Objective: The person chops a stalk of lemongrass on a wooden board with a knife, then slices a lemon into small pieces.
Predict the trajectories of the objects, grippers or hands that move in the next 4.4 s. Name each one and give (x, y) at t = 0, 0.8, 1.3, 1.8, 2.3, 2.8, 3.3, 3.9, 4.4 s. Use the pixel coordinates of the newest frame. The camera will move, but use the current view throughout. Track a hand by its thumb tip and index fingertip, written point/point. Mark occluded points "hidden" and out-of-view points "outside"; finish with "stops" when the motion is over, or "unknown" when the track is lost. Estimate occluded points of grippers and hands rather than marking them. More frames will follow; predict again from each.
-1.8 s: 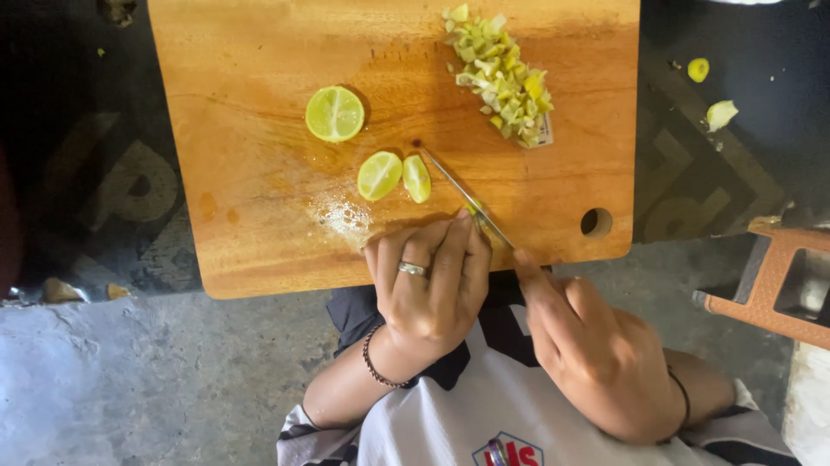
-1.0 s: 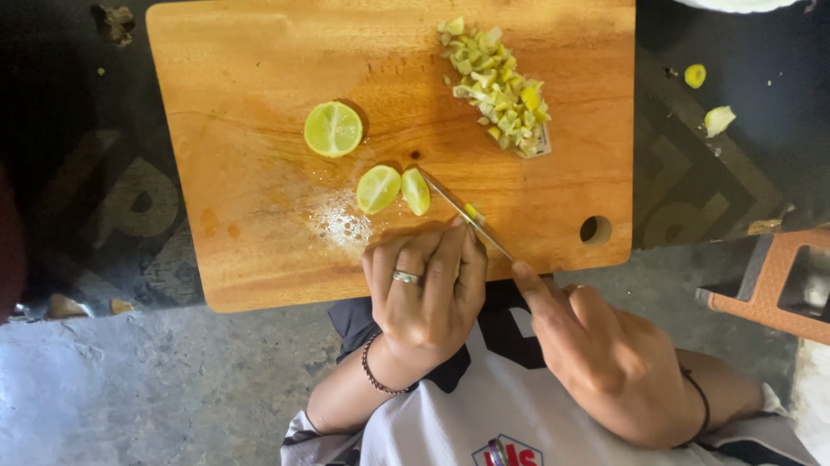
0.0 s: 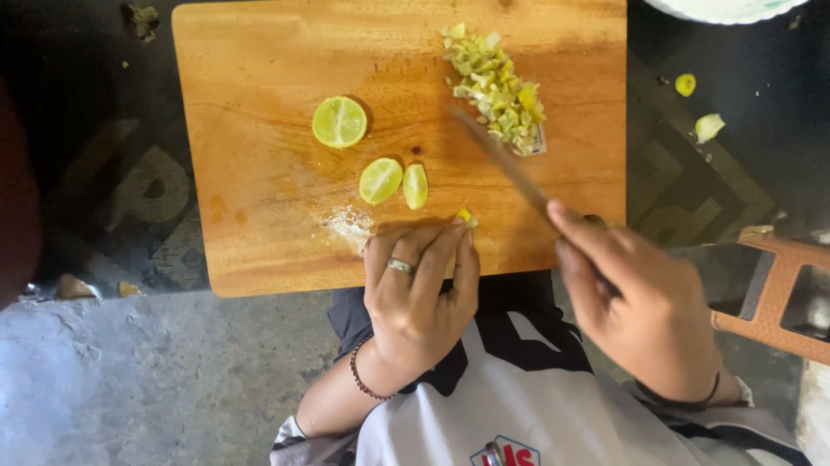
small kitchen knife: (534, 197) (493, 225) (505, 235) (476, 211) (506, 256) (513, 160) (502, 225) (508, 236) (484, 220)
small lemon wedge: (464, 220) (465, 212) (461, 208) (451, 202) (454, 207) (456, 205) (462, 208) (461, 216) (468, 209)
left hand: (464, 228)/(460, 220) (464, 231)/(459, 215) (464, 226)/(455, 211) (457, 229)/(451, 206) (458, 226)/(454, 212) (458, 223)/(456, 209) (458, 219)/(457, 209) (460, 230)/(458, 210) (465, 248)/(462, 213)
right hand: (562, 251)/(557, 203) (518, 277)/(509, 234) (535, 293)/(527, 247) (515, 276)/(494, 226) (557, 323)/(535, 279) (550, 243)/(529, 187) (530, 275)/(520, 229) (535, 290)/(535, 254) (518, 284)/(505, 241)

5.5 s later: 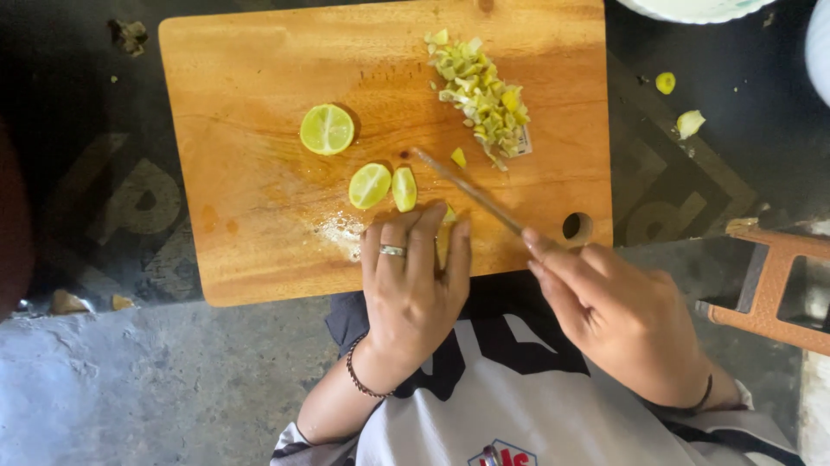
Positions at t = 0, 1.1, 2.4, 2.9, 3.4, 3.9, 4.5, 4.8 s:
small kitchen knife: (507, 220) (516, 215) (494, 249) (495, 248) (477, 234) (493, 258) (480, 230) (466, 212)
small lemon wedge: (447, 220) (452, 223) (446, 242) (449, 234) (452, 236) (453, 235) (452, 233) (453, 247)
left hand: (459, 223)/(442, 206) (463, 228)/(442, 208) (446, 236)/(442, 224) (444, 234)/(439, 229) (451, 241)/(445, 235) (448, 234)/(443, 225) (446, 234)/(441, 228) (449, 243)/(441, 243)
right hand: (537, 272)/(531, 231) (542, 259)/(539, 216) (533, 300)/(520, 257) (529, 305)/(518, 257) (501, 290)/(493, 240) (525, 317)/(513, 272) (515, 283)/(499, 245) (504, 268)/(490, 222)

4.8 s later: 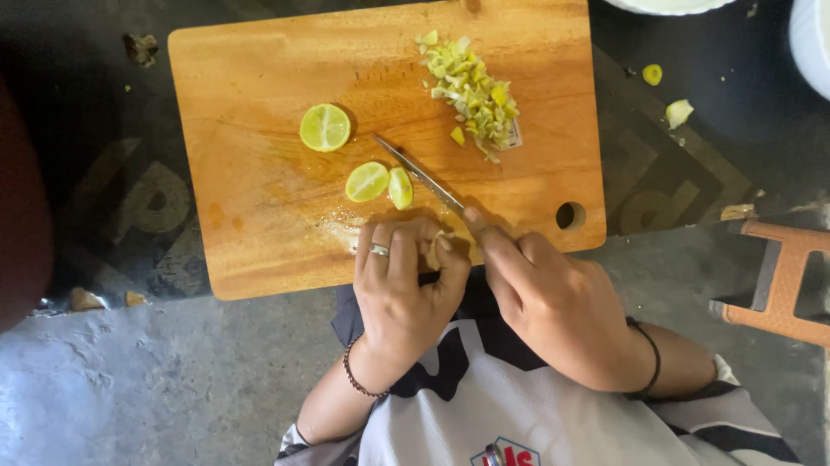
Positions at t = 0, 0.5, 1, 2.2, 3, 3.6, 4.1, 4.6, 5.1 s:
small kitchen knife: (455, 205) (506, 227) (558, 185) (504, 196) (520, 206) (481, 230) (470, 219) (462, 218) (441, 201)
small lemon wedge: (442, 238) (440, 208) hidden hidden hidden hidden hidden hidden hidden
narrow lemon wedge: (399, 188) (399, 188) (399, 188) (411, 184) (441, 202) stops
lemon quarter: (367, 181) (367, 181) (377, 187) (354, 181) (349, 195) stops
left hand: (440, 235)/(430, 233) (430, 229)/(422, 208) (381, 204)/(374, 168) (397, 201)/(361, 180) (441, 215)/(435, 206) (434, 212)/(430, 202) (430, 210)/(426, 202) (430, 207)/(425, 198) (433, 219)/(430, 197)
right hand: (494, 259)/(478, 213) (544, 272)/(527, 228) (589, 230)/(572, 193) (531, 237)/(525, 189) (550, 251)/(545, 203) (525, 289)/(500, 243) (510, 281)/(486, 233) (506, 283)/(480, 236) (490, 270)/(457, 214)

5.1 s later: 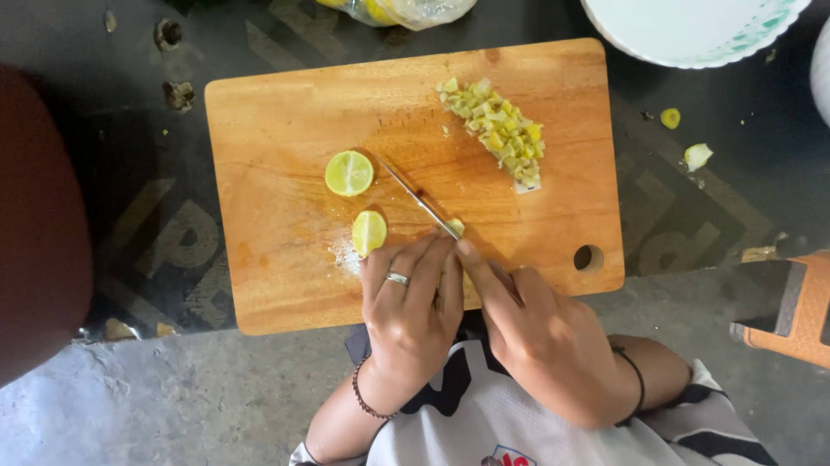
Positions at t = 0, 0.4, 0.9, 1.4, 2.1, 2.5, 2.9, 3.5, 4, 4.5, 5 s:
small kitchen knife: (454, 234) (496, 258) (496, 268) (486, 264) (488, 269) (458, 238) (468, 242) (498, 268) (500, 268) (480, 271) (491, 279)
narrow lemon wedge: (450, 233) (459, 242) (456, 248) (458, 243) (457, 244) (454, 242) (459, 244) (448, 250) (450, 244) stops
left hand: (447, 253)/(446, 234) (447, 248)/(442, 245) (452, 251)/(442, 241) (451, 259)/(451, 250) (451, 257)/(448, 253) (451, 259)/(447, 254) (457, 261)/(452, 258) (443, 261)/(437, 258) (448, 257)/(439, 255) (444, 255)/(437, 252) (439, 256)/(435, 247)
right hand: (501, 302)/(471, 248) (529, 305)/(517, 255) (531, 331)/(517, 270) (518, 324)/(507, 275) (518, 329)/(504, 288) (496, 301)/(476, 259) (499, 305)/(484, 249) (528, 316)/(516, 271) (527, 319)/(527, 267) (514, 323)/(500, 281) (524, 330)/(516, 276)

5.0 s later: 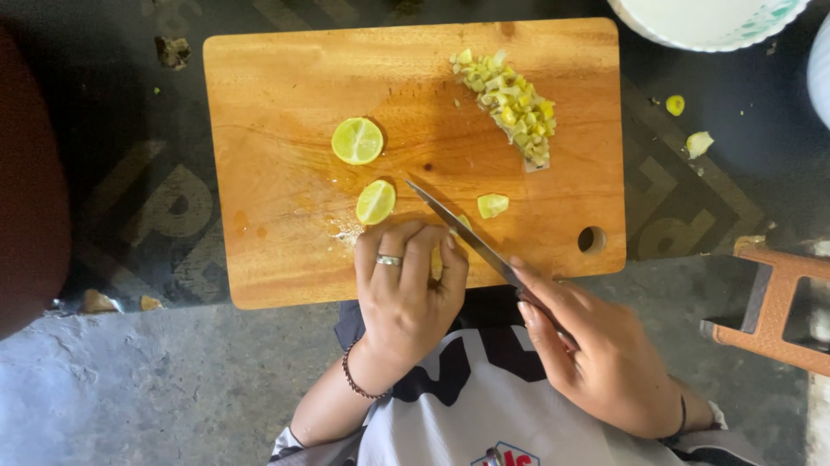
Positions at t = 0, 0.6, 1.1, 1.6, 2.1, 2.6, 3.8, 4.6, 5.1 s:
small kitchen knife: (494, 259) (505, 254) (499, 256) (495, 253) (481, 241) (487, 256) (488, 254) (475, 238) (456, 229)
left hand: (442, 234)/(439, 225) (440, 234)/(440, 215) (452, 236)/(444, 222) (455, 239)/(451, 233) (454, 241)/(453, 237) (453, 238)/(452, 234) (438, 239)/(438, 225) stops
right hand: (526, 312)/(520, 257) (534, 310)/(532, 254) (525, 311)/(522, 258) (523, 312)/(515, 262) (510, 306)/(502, 251) (520, 319)/(504, 276) (521, 312)/(512, 263) (506, 296)/(492, 244) (502, 293)/(479, 245)

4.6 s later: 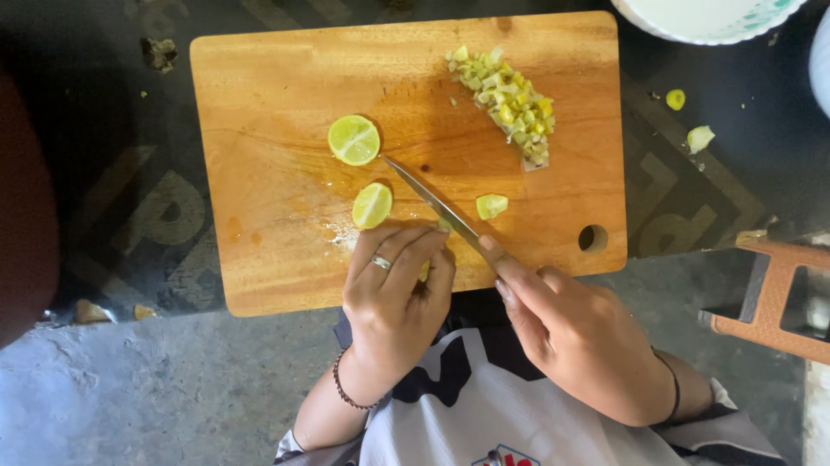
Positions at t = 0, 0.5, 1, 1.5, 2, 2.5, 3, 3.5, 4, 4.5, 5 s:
small kitchen knife: (471, 237) (451, 227) (481, 237) (480, 253) (460, 250) (457, 245) (445, 224) (483, 252) (497, 250) (558, 279) (565, 267)
lemon half: (354, 140) (354, 140) (354, 140) (354, 140) (354, 140) (354, 140) (335, 125) (349, 132) stops
right hand: (502, 295)/(488, 243) (499, 292)/(474, 244) (510, 295)/(502, 244) (508, 312)/(501, 263) (501, 309)/(479, 264) (505, 302)/(477, 263) (496, 292)/(465, 243) (519, 312)/(505, 263) (524, 304)/(516, 249) (599, 343)/(583, 282) (605, 317)/(585, 265)

